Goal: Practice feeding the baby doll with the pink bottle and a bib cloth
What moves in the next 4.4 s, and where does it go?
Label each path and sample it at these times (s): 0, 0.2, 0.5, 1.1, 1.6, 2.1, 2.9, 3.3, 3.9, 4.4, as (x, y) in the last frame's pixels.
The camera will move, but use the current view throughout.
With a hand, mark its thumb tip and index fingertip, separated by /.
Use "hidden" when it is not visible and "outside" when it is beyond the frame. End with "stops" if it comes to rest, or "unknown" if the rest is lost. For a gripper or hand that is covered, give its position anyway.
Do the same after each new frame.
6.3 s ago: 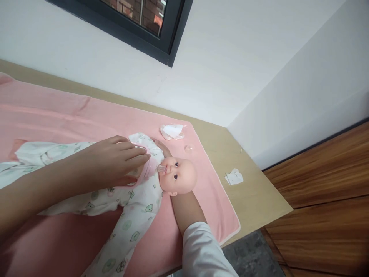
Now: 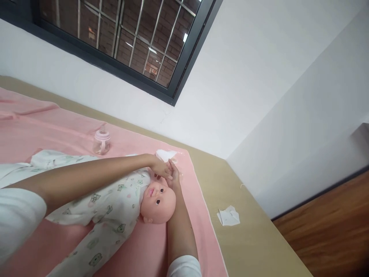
white wiping cloth: (166, 155) (166, 155) (166, 155) (164, 169) (142, 170) (140, 176) (137, 184) (138, 189) (140, 197) (140, 197)
left hand: (171, 180)/(164, 182) (156, 179)/(159, 178) (137, 176)/(146, 173) (133, 170)/(144, 162) (139, 171)/(151, 156) (137, 177)/(139, 181) (141, 181)/(129, 182) unknown
right hand: (170, 161)/(168, 160) (170, 162)/(168, 159) (171, 161)/(168, 159) (171, 164)/(165, 161) (154, 164)/(142, 152) (154, 163)/(148, 149) (163, 162)/(164, 151) (160, 171)/(160, 169) stops

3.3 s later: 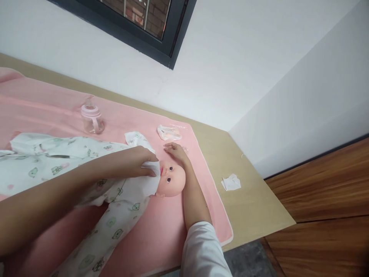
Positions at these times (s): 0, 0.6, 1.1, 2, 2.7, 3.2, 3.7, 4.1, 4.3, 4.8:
white wiping cloth: (148, 171) (151, 178) (151, 177) (151, 174) (154, 168) (156, 167) (156, 166) (156, 172) (154, 174) (157, 172)

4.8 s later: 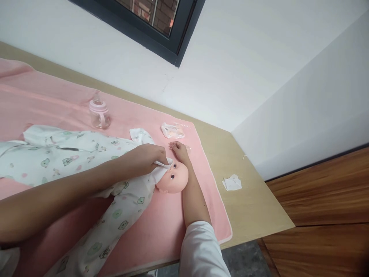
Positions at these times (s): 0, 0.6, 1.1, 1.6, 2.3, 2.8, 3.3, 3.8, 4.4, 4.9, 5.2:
white wiping cloth: (161, 168) (161, 165) (160, 162) (158, 167) (157, 168) (157, 165) (159, 162) (160, 161) (160, 161) (158, 170) (159, 170)
left hand: (152, 163)/(155, 171) (153, 159)/(157, 167) (156, 156)/(158, 163) (150, 161)/(161, 170) (149, 164)/(159, 172) (155, 162)/(159, 166) (157, 157)/(158, 161) (157, 156)/(155, 162) (153, 157)/(157, 163) (147, 165)/(164, 174) (148, 164)/(163, 174)

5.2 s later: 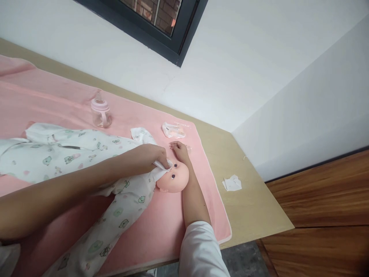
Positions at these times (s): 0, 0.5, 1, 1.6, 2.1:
white wiping cloth: (160, 169) (162, 166) (161, 163) (156, 143) (145, 140)
left hand: (148, 164)/(164, 173) (147, 159)/(159, 167) (147, 157)/(154, 164) (140, 147)/(160, 150) (135, 135)/(148, 140)
right hand: (173, 145)/(170, 144) (173, 145)/(170, 144) (173, 145)/(170, 144) (174, 137)/(171, 134) (149, 143)/(146, 133)

